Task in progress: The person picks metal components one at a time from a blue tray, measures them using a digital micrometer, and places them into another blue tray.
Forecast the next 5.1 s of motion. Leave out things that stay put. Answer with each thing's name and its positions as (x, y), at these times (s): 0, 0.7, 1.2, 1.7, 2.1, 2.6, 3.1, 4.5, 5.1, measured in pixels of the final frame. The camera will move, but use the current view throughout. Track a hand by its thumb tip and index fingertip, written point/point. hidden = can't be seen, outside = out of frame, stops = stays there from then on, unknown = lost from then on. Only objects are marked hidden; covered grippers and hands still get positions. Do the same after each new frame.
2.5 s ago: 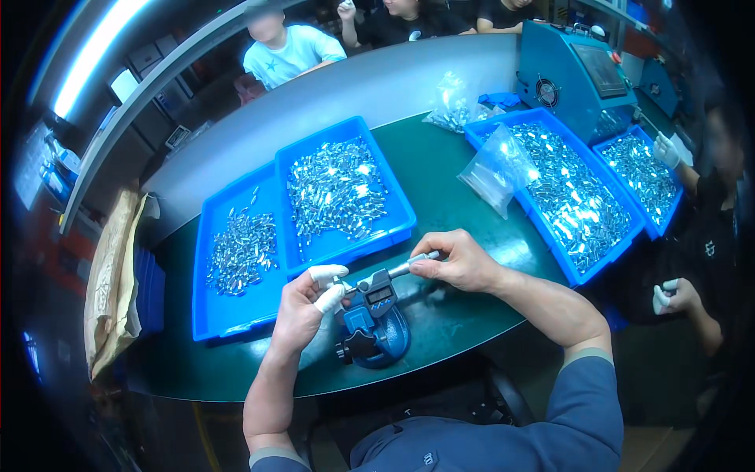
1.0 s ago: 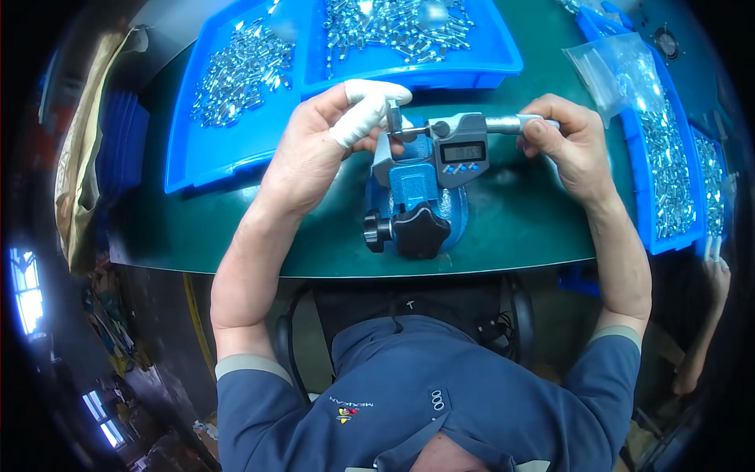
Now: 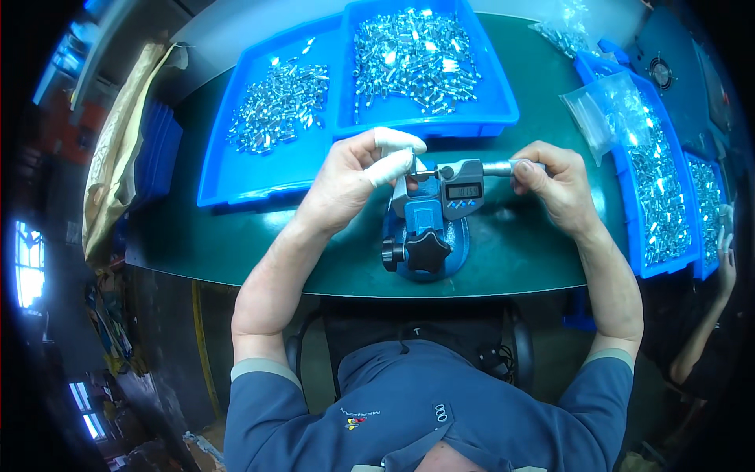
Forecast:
small silver metal component: hidden hidden hidden hidden hidden (405, 150) (408, 160) (412, 163) (413, 165)
left hand: (410, 155)/(420, 150) (407, 151)/(415, 142) (322, 89)/(316, 73) (372, 102)/(374, 90) (386, 87)/(383, 83) (402, 135)/(412, 131) (404, 146)/(412, 142) (407, 156)/(415, 144) (409, 157)/(417, 146)

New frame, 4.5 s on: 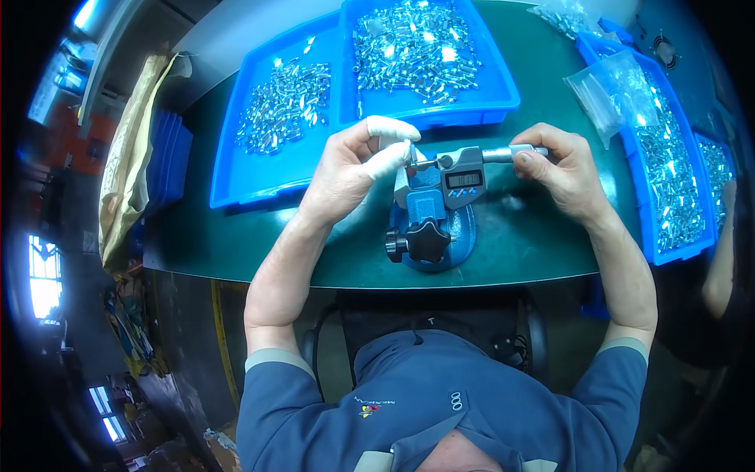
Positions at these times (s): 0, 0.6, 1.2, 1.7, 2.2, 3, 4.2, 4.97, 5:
left hand: (406, 148)/(414, 135) (408, 149)/(416, 137) (408, 150)/(414, 136) (407, 149)/(415, 136) (410, 151)/(415, 137) (404, 136)/(419, 133) (349, 105)/(342, 83) (374, 90)/(375, 76) (378, 91)/(377, 78)

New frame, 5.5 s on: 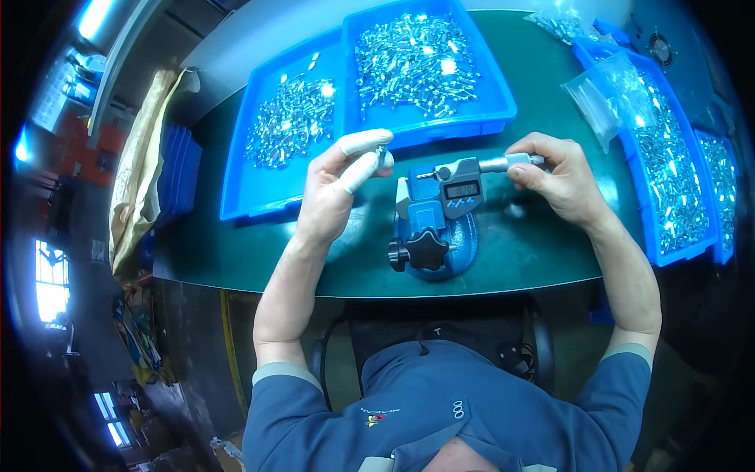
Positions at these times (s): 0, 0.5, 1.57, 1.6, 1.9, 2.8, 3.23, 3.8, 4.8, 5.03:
small silver metal component: (381, 158) (379, 153) (411, 168) stops
left hand: (375, 158)/(383, 137) (369, 155)/(379, 143) (407, 166)/(416, 148) (407, 166)/(416, 148) (407, 166)/(419, 150) (404, 161)/(418, 151) stops

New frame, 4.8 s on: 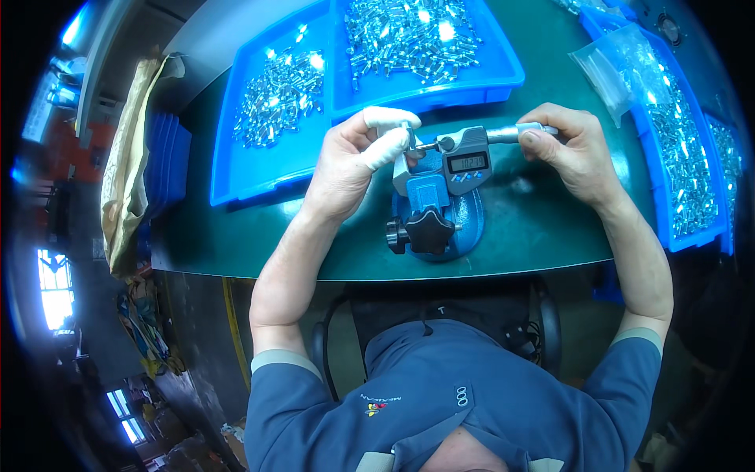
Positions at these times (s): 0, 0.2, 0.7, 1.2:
small silver metal component: (409, 136) (410, 136) (409, 136) (393, 127)
left hand: (404, 136)/(410, 122) (404, 133)/(412, 121) (401, 128)/(415, 123) (384, 114)/(395, 108)

